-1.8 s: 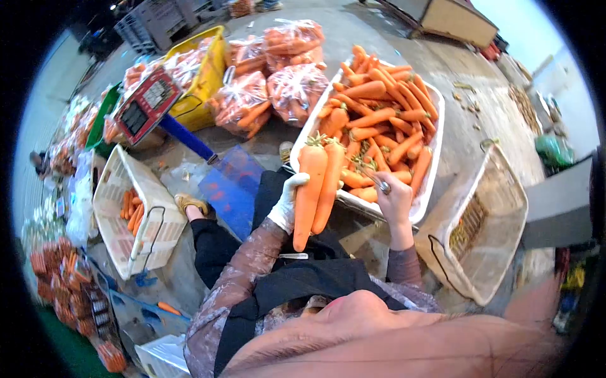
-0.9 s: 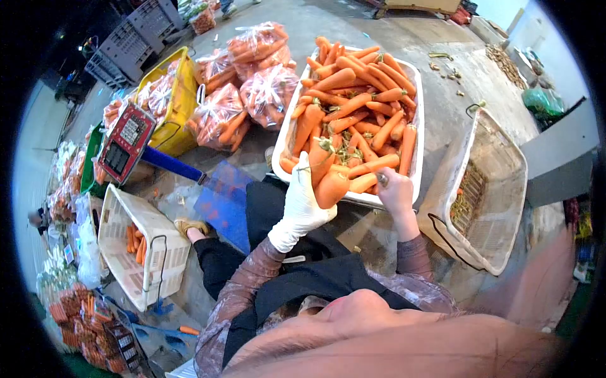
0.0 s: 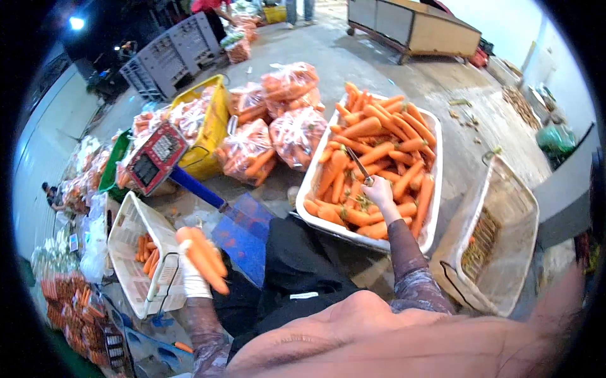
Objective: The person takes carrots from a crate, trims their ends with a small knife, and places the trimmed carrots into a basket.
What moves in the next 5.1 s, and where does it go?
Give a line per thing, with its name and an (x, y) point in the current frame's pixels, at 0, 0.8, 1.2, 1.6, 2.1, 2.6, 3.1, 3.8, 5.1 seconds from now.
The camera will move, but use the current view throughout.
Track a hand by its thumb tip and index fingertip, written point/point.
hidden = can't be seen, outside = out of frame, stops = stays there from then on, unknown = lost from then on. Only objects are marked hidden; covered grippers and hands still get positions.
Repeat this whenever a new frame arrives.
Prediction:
small knife: (359, 165) (353, 200) (356, 211) (385, 207) (349, 174) (393, 162) (367, 208) (356, 148) (373, 225)
thick carrot: (329, 215) (333, 194) (340, 224) (341, 238) (310, 234) (353, 232) (348, 248) (167, 237) hidden
carrot: (375, 154) (375, 154) (375, 154) (375, 154) (375, 154) (356, 199) (351, 217) (172, 242) hidden
left hand: (186, 239)/(202, 227) (339, 216)/(329, 195) (340, 235)/(335, 223) (342, 248)/(343, 231) (319, 241)/(321, 228) (353, 244)/(352, 212) (348, 254)/(353, 232) (176, 237)/(176, 231) (338, 215)/(337, 199)
right hand: (362, 185)/(368, 181) (343, 198)/(352, 183) (370, 220)/(375, 221) (386, 210)/(389, 212) (363, 169)/(362, 167) (370, 191)/(369, 182) (383, 219)/(383, 213) (344, 165)/(349, 169) (364, 237)/(363, 243)

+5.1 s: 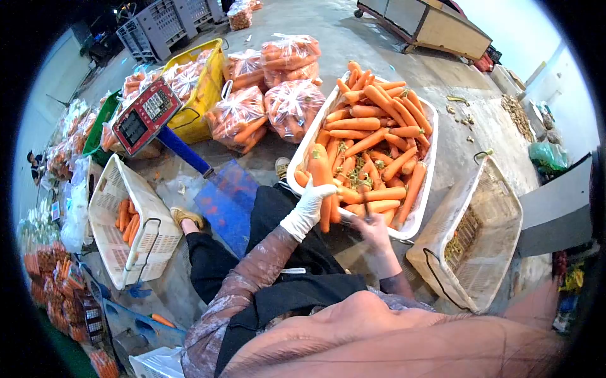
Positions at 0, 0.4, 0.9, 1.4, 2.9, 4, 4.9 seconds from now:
small knife: (365, 203) (358, 199) (381, 160) (352, 121) (351, 229) (370, 174) (364, 175)
pair of carrots: (323, 184) (331, 175) (245, 196) (134, 208) hidden hidden hidden
long carrot: hidden hidden hidden hidden (314, 188) (324, 190) (325, 196)
left hand: (332, 188)/(331, 172) (325, 192)/(314, 159) (245, 195)/(253, 186) (168, 204)/(174, 200) (301, 167)/(318, 166) (295, 187)/(312, 189) (301, 190)/(316, 191)
right hand: (355, 214)/(354, 220) (368, 205)/(374, 214) (373, 172)/(379, 182) (337, 122)/(334, 131) (336, 245)/(336, 250) (370, 189)/(364, 196) (365, 189)/(360, 200)

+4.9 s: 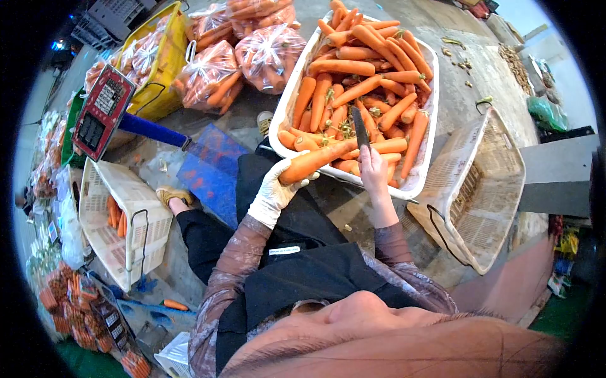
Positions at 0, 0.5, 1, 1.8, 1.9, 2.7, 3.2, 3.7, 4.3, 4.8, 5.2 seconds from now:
small knife: (361, 130) (347, 137) (380, 131) (345, 169) (347, 167) (414, 148) (381, 167) (343, 189) (375, 145) (286, 131) (300, 130)
long carrot: (317, 161) (314, 165) (317, 155) (327, 151) (331, 149) (370, 168) (338, 193) (327, 181) (134, 210) hidden hidden
carrot: hidden hidden hidden hidden hidden hidden (313, 152) (313, 152) (313, 152) (287, 142) (290, 145)
left hand: (287, 158)/(306, 154) (290, 162)/(307, 154) (290, 169)/(302, 151) (320, 183)/(309, 153) (321, 180)/(313, 153) (352, 204)/(354, 173) (338, 217)/(345, 175) (333, 188)/(334, 166) (125, 206)/(130, 197) outside outside
right hand: (363, 147)/(358, 159) (350, 150)/(346, 168) (374, 146)/(377, 157) (344, 168)/(350, 169) (346, 167)/(352, 169) (394, 157)/(383, 155) (487, 194)/(480, 183) (363, 178)/(371, 185) (367, 159)/(376, 159) (294, 148)/(294, 133) (304, 145)/(309, 134)

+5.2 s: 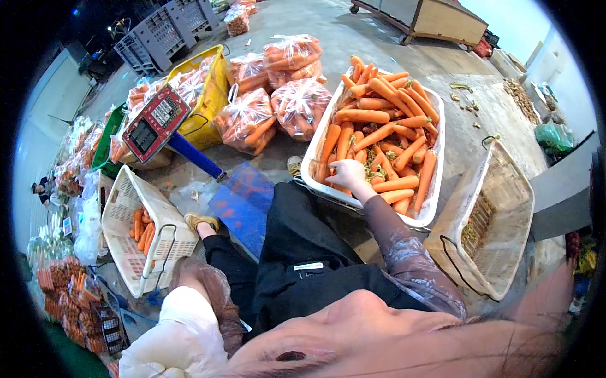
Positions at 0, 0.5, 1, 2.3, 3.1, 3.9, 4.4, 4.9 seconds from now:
small knife: (327, 166) (356, 163) (398, 151) (371, 208) hidden (353, 166) (389, 165) (364, 230)
carrot: (319, 171) (323, 170) (324, 166) (297, 188) (308, 198) hidden hidden hidden
thick carrot: (363, 173) (363, 173) (365, 166) (313, 178) (335, 190) hidden hidden hidden
thick leafy carrot: hidden hidden hidden hidden hidden (382, 197) (361, 180) (335, 187)
left hand: outside (319, 170)/(319, 176) (354, 196)/(348, 171) (309, 206)/(330, 193) (312, 223)/(332, 201) (281, 172)/(286, 167) (366, 185)/(361, 159) (345, 187)/(337, 174)
right hand: (330, 179)/(334, 170) (351, 186)/(358, 172) (384, 174)/(387, 170) (362, 207)/(363, 205) (394, 194)/(398, 194) (364, 183)/(370, 176) (372, 181)/(369, 187) (357, 254)/(360, 255)

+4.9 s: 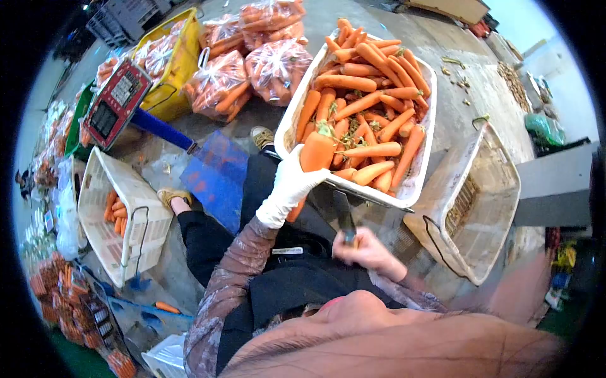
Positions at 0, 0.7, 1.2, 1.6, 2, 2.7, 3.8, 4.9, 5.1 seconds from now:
small knife: (345, 217) (365, 174) (364, 171) (382, 132) (369, 146) (361, 139) (339, 152) (351, 135) (376, 135)
thick leafy carrot: (313, 161) (319, 180) (115, 205) hidden hidden hidden hidden hidden hidden
carrot: (372, 173) (372, 173) (371, 174) (361, 156) (295, 177) (302, 189) (169, 204) hidden hidden
carrot: (372, 150) (372, 150) (372, 150) (370, 150) (369, 150) (324, 201) (159, 187) hidden hidden
carrot: hidden hidden hidden hidden hidden hidden (362, 180) (299, 160) (304, 158)
leafy carrot: hidden hidden hidden hidden hidden hidden hidden (354, 160) (358, 148)
left hand: (325, 168)/(316, 151) (332, 196)/(329, 175) (120, 200)/(123, 191) (283, 179)/(271, 147) (290, 156)/(314, 157) (304, 184)/(335, 179) (143, 195)/(155, 177) (312, 175)/(320, 162) (320, 175)/(324, 148)
right hand: (337, 245)/(341, 245) (369, 176)/(375, 182) (371, 183)/(365, 169) (361, 163)/(364, 145) (381, 157)/(377, 144) (355, 158)/(359, 155) (349, 168)/(357, 158) (352, 158)/(361, 145) (366, 148)/(379, 133)

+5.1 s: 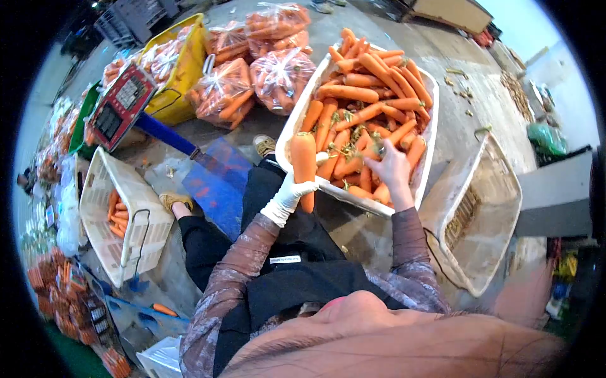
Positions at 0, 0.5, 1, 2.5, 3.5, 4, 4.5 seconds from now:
small knife: (376, 146) (385, 162) (356, 165) (359, 165) (314, 127) (333, 196) (375, 107)
carrot: (303, 168) (321, 172) (316, 175) (275, 193) hidden hidden hidden
leafy carrot: (358, 159) (345, 163) (339, 165) (303, 186) hidden hidden hidden
long carrot: hidden hidden hidden (309, 150) (309, 150) (317, 170) (309, 173)
left hand: (318, 186)/(323, 159) (330, 193)/(335, 174) (328, 196)/(327, 177) (287, 216)/(293, 192) (263, 153)/(272, 148) (316, 154)/(324, 153) (313, 170)/(325, 160)
right hand: (365, 159)/(379, 145) (382, 158)/(386, 157) (377, 176)/(383, 179) (362, 169)/(365, 172) (312, 145)/(325, 147) (335, 200)/(340, 202) (358, 112)/(362, 123)

